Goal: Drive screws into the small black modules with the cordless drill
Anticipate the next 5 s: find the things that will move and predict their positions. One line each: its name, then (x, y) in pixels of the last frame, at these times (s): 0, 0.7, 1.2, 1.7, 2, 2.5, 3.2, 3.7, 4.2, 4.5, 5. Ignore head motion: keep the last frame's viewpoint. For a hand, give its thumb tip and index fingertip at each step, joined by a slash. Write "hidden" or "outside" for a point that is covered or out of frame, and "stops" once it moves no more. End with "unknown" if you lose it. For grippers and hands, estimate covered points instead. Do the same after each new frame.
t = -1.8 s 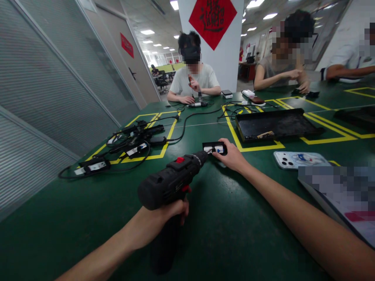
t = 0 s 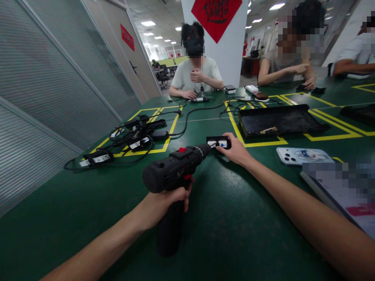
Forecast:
left hand: (188, 192)/(195, 186) (189, 192)/(194, 189) (189, 192)/(194, 184) (189, 191)/(192, 189) (190, 190)/(193, 188) (189, 190)/(196, 179) (189, 191)/(196, 185) (188, 190)/(195, 184) (189, 187)/(195, 195) stops

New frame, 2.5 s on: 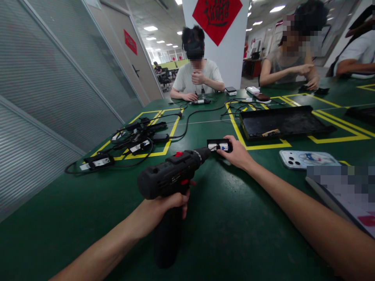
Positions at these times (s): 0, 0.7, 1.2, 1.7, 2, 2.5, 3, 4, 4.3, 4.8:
left hand: (188, 196)/(196, 183) (187, 197)/(196, 190) (187, 196)/(195, 189) (188, 192)/(194, 201) (189, 193)/(192, 201) (189, 194)/(192, 201) (190, 194)/(193, 192) stops

